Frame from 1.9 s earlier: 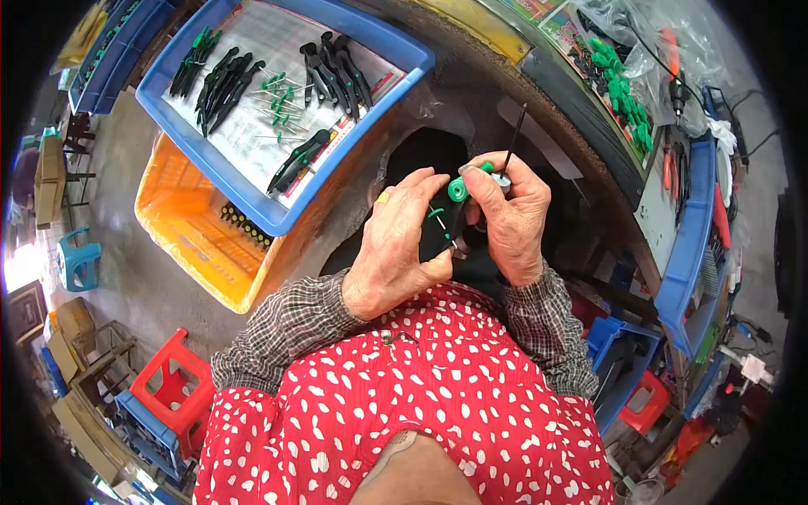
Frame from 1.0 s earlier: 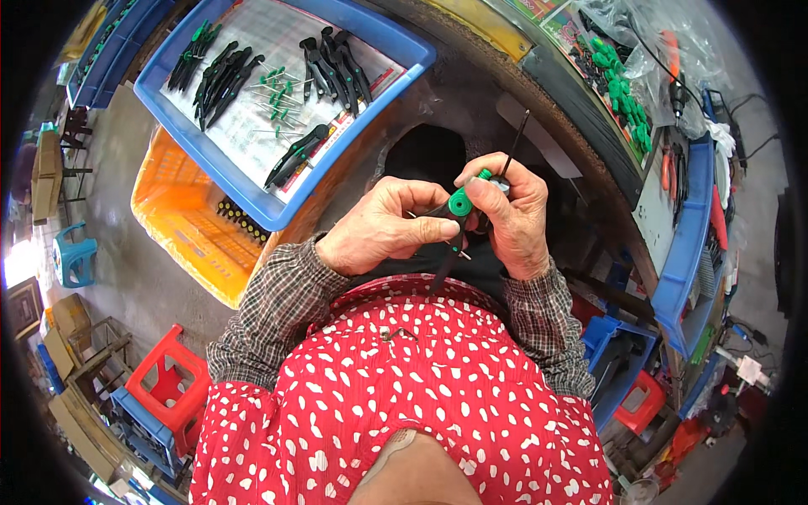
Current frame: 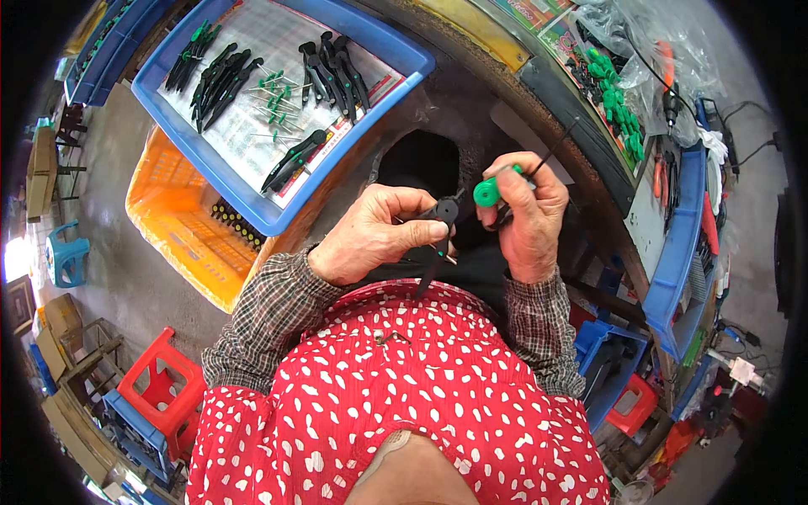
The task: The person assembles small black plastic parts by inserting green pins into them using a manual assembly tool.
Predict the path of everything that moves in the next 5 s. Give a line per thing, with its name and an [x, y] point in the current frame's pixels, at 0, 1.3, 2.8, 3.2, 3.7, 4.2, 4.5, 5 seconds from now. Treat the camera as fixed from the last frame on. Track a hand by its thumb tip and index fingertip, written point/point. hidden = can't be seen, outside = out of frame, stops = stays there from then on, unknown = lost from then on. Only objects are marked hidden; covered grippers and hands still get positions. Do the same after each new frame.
screwdriver with gray handle: [526, 181] [659, 109] [588, 138] [610, 65] [637, 85] [634, 119] [500, 222] [499, 220]
black plastic compass leg: [427, 216] [430, 195] [432, 196] [419, 188] [425, 191] [428, 187] [435, 175] [440, 189]
black plastic compass leg: [438, 254] [444, 230] [442, 231] [428, 225] [435, 228] [438, 222] [458, 216] [465, 212]
metal pin with green wheel: [427, 240] [434, 223] [437, 231] [423, 227] [431, 227] [433, 224] [442, 209] [446, 217]
left hand: [445, 235]/[447, 232] [437, 204]/[441, 203] [439, 211]/[449, 208] [425, 202]/[436, 200] [432, 205]/[440, 202] [436, 201]/[443, 198] [437, 185]/[453, 183] [430, 198]/[451, 193]
right hand: [500, 171]/[489, 175] [646, 100]/[657, 99] [560, 125]/[558, 125] [589, 57]/[587, 63] [618, 75]/[614, 78] [604, 108]/[605, 97] [463, 237]/[471, 196] [462, 218]/[461, 211]

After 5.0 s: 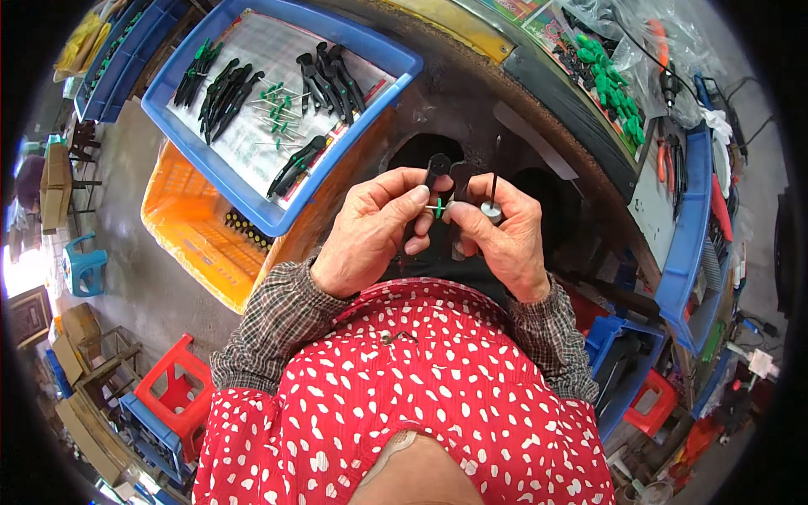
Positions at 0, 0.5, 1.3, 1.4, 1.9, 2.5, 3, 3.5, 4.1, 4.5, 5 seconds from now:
screwdriver with gray handle: [491, 208] [485, 208] [475, 236] [475, 245] [480, 261] [486, 229] [471, 219] [462, 202] [447, 192] [447, 191] [440, 194]
black plastic compass leg: [429, 181] [421, 202] [410, 210] [405, 217] [379, 236] [364, 183] [350, 178] [252, 127] [253, 125] [309, 112] [324, 114]
black plastic compass leg: [457, 202] [451, 197] [445, 222] [443, 230] [443, 252] [450, 208] [437, 199] [432, 189] [419, 179] [419, 177] [410, 179]
metal pin with green wheel: [438, 208] [432, 212] [424, 226] [422, 233] [409, 250] [421, 199] [409, 191] [405, 173] [392, 166] [391, 163] [380, 165]
left hand: [420, 190]/[441, 185] [421, 216]/[432, 199] [409, 229]/[421, 207] [407, 233]/[418, 212] [375, 249]/[387, 230] [395, 210]/[404, 180] [378, 190]/[382, 165] [251, 118]/[265, 114] [252, 115]/[266, 109] [309, 103]/[319, 102] [349, 156]/[350, 135]
right hand: [453, 208]/[454, 202] [450, 203]/[448, 200] [438, 239]/[437, 242] [439, 245]/[439, 247] [443, 269]/[454, 264] [445, 232]/[449, 233] [433, 220]/[435, 222] [427, 201]/[430, 208] [413, 193]/[417, 200] [412, 191]/[416, 198] [404, 195]/[405, 201]

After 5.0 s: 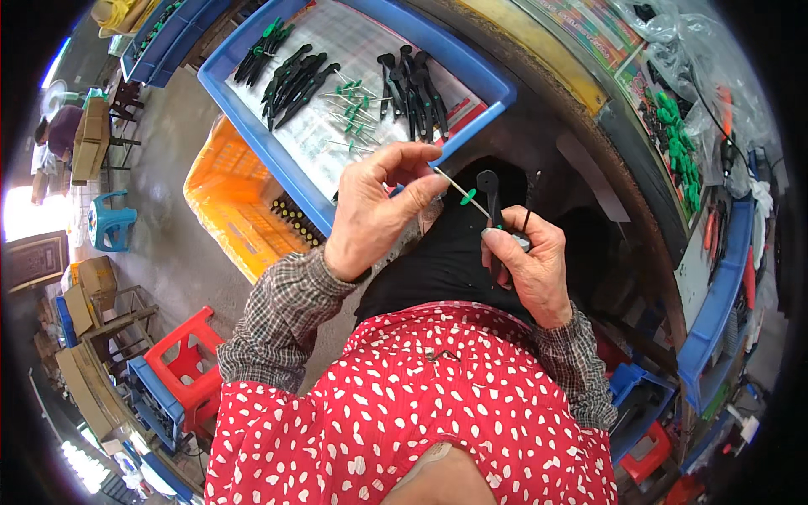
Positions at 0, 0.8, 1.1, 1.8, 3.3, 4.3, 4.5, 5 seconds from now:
screwdriver with gray handle: [521, 239] [525, 268] [516, 266] [566, 255] [539, 246] [356, 115] [339, 121] [365, 124]
black plastic compass leg: [495, 217] [486, 252] [481, 244] [471, 242] [368, 124] hidden hidden hidden
metal pin with green wheel: [467, 197] [453, 246] [454, 223] [499, 218] [502, 236] hidden hidden hidden
left hand: [441, 183]/[440, 159] [461, 256]/[450, 239] [459, 242]/[458, 219] [465, 235]/[475, 237] [359, 143]/[357, 134] [296, 89]/[291, 79] [297, 87]/[292, 78] [299, 81]/[293, 73]
right hand: [488, 234]/[485, 238] [487, 274]/[490, 271] [475, 268]/[486, 259] [525, 233]/[553, 202] [497, 244]/[499, 240] [352, 134]/[365, 119] [341, 137]/[350, 123] [371, 139]/[379, 125]

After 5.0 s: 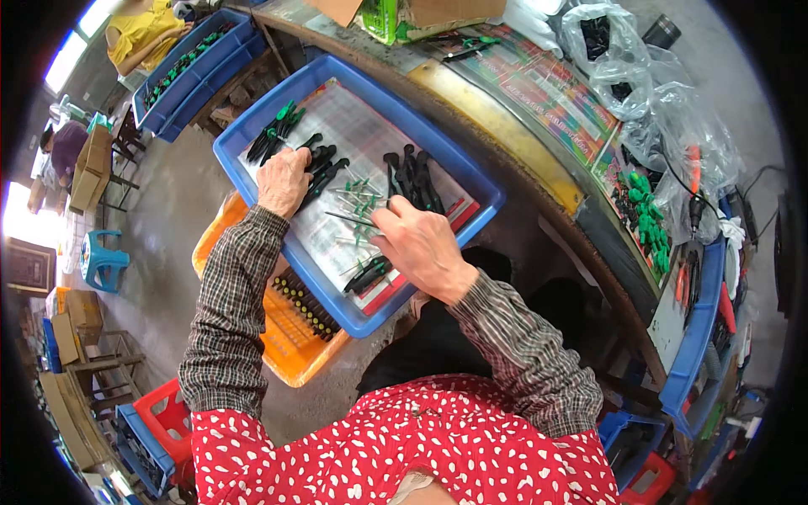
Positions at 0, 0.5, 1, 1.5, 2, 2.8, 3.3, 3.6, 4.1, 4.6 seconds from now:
screwdriver with gray handle: [376, 226] [488, 245] [508, 261] [574, 283] [536, 321] [531, 353] [516, 347] [482, 356] [509, 345] [503, 349]
black compass with green head: [470, 48] [470, 48] [490, 51] [546, 169] [508, 285] [490, 320] [483, 301] [477, 305] [452, 310] [442, 308]
left hand: [311, 170]/[305, 162] [469, 45]/[464, 36] [492, 66]/[473, 47] [548, 163]/[536, 161] [507, 294]/[508, 291] [477, 334]/[485, 325] [476, 316]/[471, 288] [488, 318]/[485, 282] [454, 311]/[458, 293] [447, 311]/[444, 294]
right hand: [381, 239]/[389, 228] [479, 254]/[482, 229] [506, 270]/[505, 248] [541, 284]/[554, 258] [506, 326]/[507, 320] [496, 364]/[508, 362] [486, 348]/[499, 340] [464, 355]/[481, 337] [507, 353]/[508, 332] [501, 356]/[499, 328]

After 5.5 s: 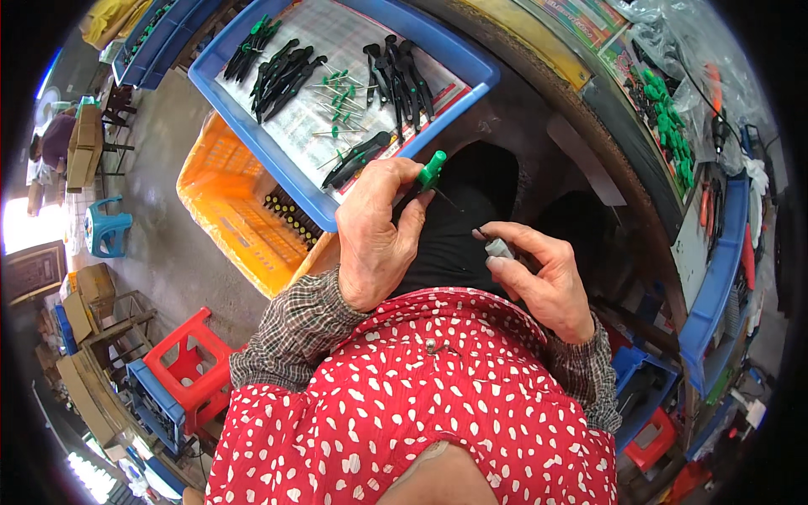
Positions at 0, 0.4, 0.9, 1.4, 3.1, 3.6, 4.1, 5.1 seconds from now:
screwdriver with gray handle: [496, 246] [500, 249] [501, 241] [503, 225] [507, 230] stops
right hand: [492, 268]/[485, 235] [495, 262]/[492, 225] [499, 250]/[502, 214] [512, 239]/[506, 202] [509, 236]/[519, 221] [510, 235]/[517, 220] [508, 244]/[521, 231] [504, 242]/[518, 220]

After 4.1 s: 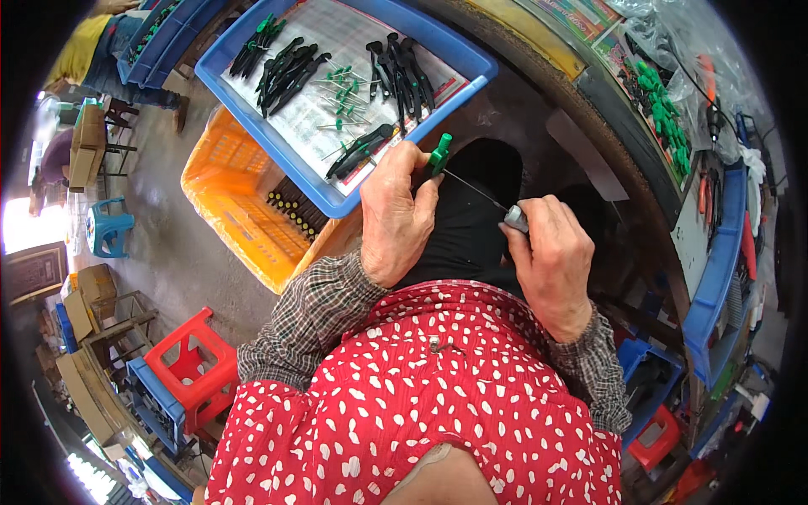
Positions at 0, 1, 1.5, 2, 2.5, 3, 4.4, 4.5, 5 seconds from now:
right hand: [509, 228]/[522, 213] [506, 226]/[519, 203] [505, 230]/[510, 197] [520, 215]/[519, 194] [506, 221]/[513, 191] [511, 217]/[514, 191] [516, 225]/[522, 206] [525, 214]/[527, 198] [517, 222]/[526, 202]

